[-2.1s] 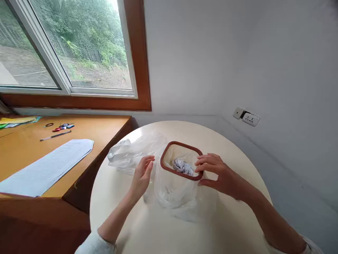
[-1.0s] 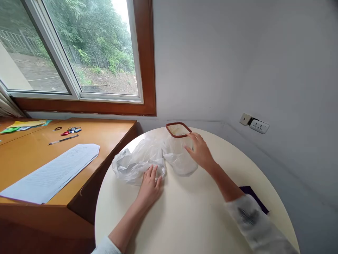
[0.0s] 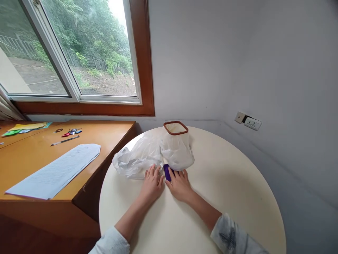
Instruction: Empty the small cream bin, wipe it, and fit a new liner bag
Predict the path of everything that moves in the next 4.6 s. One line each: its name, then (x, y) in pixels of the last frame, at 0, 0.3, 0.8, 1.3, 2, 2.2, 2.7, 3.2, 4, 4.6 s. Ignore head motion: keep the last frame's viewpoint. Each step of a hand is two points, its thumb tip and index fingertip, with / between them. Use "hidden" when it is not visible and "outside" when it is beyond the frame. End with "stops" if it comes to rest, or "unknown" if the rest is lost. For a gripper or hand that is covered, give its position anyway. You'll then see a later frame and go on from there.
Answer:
small cream bin: (176, 143) (176, 143) (176, 143) (176, 143) (179, 145) (190, 147) (207, 181) (208, 182) (212, 184) (212, 184)
brown bin rim ring: (176, 128) (176, 128) (176, 128) (176, 128) (179, 128) (193, 131) (207, 155) (230, 129) (227, 172) (233, 175)
white liner bag with paper trash: (177, 150) (177, 150) (177, 150) (177, 150) (178, 150) (187, 151) (204, 188) (201, 190) (197, 191) (195, 169)
left hand: (162, 175)/(161, 167) (163, 186)/(164, 168) (161, 223)/(169, 197) (162, 224)/(169, 198) (169, 200)/(174, 184) (179, 189)/(179, 174) (191, 187)/(177, 155) unknown
right hand: (166, 180)/(169, 167) (184, 186)/(181, 173) unknown

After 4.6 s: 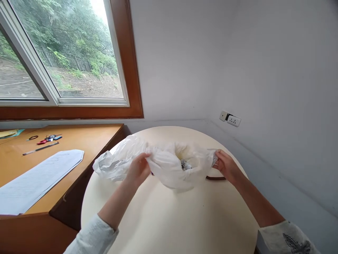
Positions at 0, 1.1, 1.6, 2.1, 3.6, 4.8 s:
white liner bag with paper trash: (180, 166) (178, 136) (190, 124) (179, 115) (150, 209) (150, 211)
left hand: (151, 154)/(151, 152) (181, 109)/(178, 112) (184, 94)/(182, 81) (183, 114)/(183, 108) (164, 182)/(162, 185) (165, 183)/(179, 184)
right hand: (216, 151)/(212, 155) (205, 91)/(194, 93) (184, 112)/(182, 116) (193, 74)/(186, 77) (167, 189)/(160, 178) unknown

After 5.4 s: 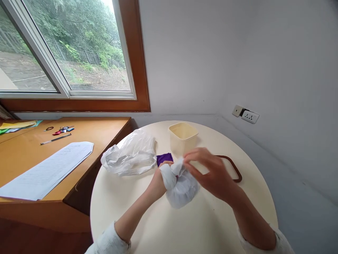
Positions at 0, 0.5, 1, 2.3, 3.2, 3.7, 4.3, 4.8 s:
white liner bag with paper trash: (180, 185) (180, 171) (181, 175) (183, 179) (194, 174) (209, 133) (205, 132) (205, 132)
right hand: (195, 165)/(188, 165) (176, 175)/(172, 164) (188, 166)/(183, 168) (188, 167)/(185, 165) (201, 162)/(199, 160) (213, 126)/(214, 123) (202, 138)/(201, 133) (169, 167)/(166, 166)

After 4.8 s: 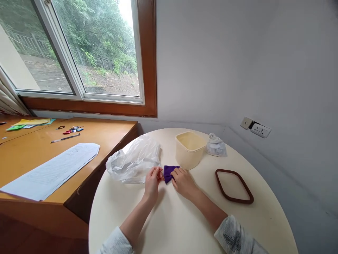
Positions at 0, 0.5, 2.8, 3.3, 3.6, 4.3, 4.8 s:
small cream bin: (191, 149) (191, 149) (198, 185) (196, 180) (198, 186) (205, 174) (196, 174)
purple cloth: (170, 173) (206, 160) hidden (195, 206) (196, 201) (198, 191) (187, 191)
left hand: (161, 167)/(162, 171) (160, 167)/(162, 172) (188, 195)/(190, 183) (187, 194)/(186, 179) (188, 196)/(191, 183) (188, 189)/(186, 157) (186, 180)/(181, 161)
right hand: (174, 178)/(171, 177) (209, 152)/(204, 155) unknown

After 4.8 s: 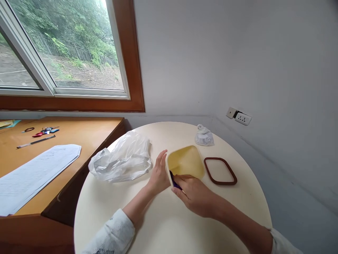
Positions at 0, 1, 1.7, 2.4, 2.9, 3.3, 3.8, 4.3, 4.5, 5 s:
small cream bin: (184, 165) (184, 165) (182, 158) (182, 165) (179, 162) (179, 157) (180, 161) (182, 164) (178, 161) (178, 160)
purple cloth: (175, 182) (178, 177) (175, 170) (174, 173) (173, 174) (183, 175) (173, 178) (172, 168) (179, 168) (210, 144)
left hand: (175, 172)/(168, 154) (175, 177)/(169, 153) (173, 169)/(164, 155) (176, 175)/(167, 154) (172, 175)/(163, 150) (173, 175)/(159, 148) (172, 171)/(163, 153) (174, 175)/(167, 154) (175, 175)/(164, 150) (177, 178)/(163, 149)
right hand: (174, 186)/(170, 182) (181, 181)/(182, 188) (170, 170)/(170, 172) (174, 174)/(175, 178) (176, 175)/(175, 184) (187, 178)/(179, 174) (173, 180)/(174, 189) (175, 175)/(175, 176) (182, 172)/(185, 175) (213, 136)/(209, 141)

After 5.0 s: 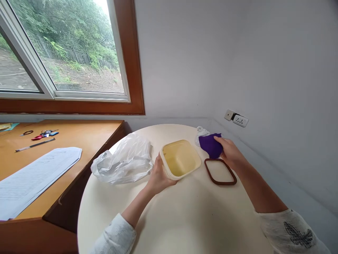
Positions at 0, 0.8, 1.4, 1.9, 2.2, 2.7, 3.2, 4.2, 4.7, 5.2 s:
small cream bin: (180, 161) (177, 161) (179, 162) (175, 155) (175, 152) stops
brown bin rim ring: (220, 171) (220, 171) (220, 171) (220, 171) (220, 171) (197, 186) (192, 202) (192, 204) (193, 208) (193, 199)
purple cloth: (211, 145) (176, 171) (190, 144) (217, 161) (207, 175) (193, 204) (205, 178) (210, 211) (192, 181) (201, 222)
left hand: (179, 179)/(166, 150) (180, 180)/(169, 152) (179, 178)/(164, 150) (174, 167)/(159, 147) (165, 165)/(156, 153) (182, 180)/(183, 175) (182, 189)/(183, 178) (181, 185)/(184, 179) (183, 186)/(186, 180) (178, 184)/(180, 178)
right hand: (213, 137)/(209, 142) (176, 160)/(175, 169) (195, 141)/(187, 143) (222, 157)/(217, 161) (210, 181)/(204, 172) (200, 212)/(188, 198) (210, 170)/(207, 170) (207, 202)/(209, 210) (195, 176)/(193, 184) (205, 233)/(198, 233)

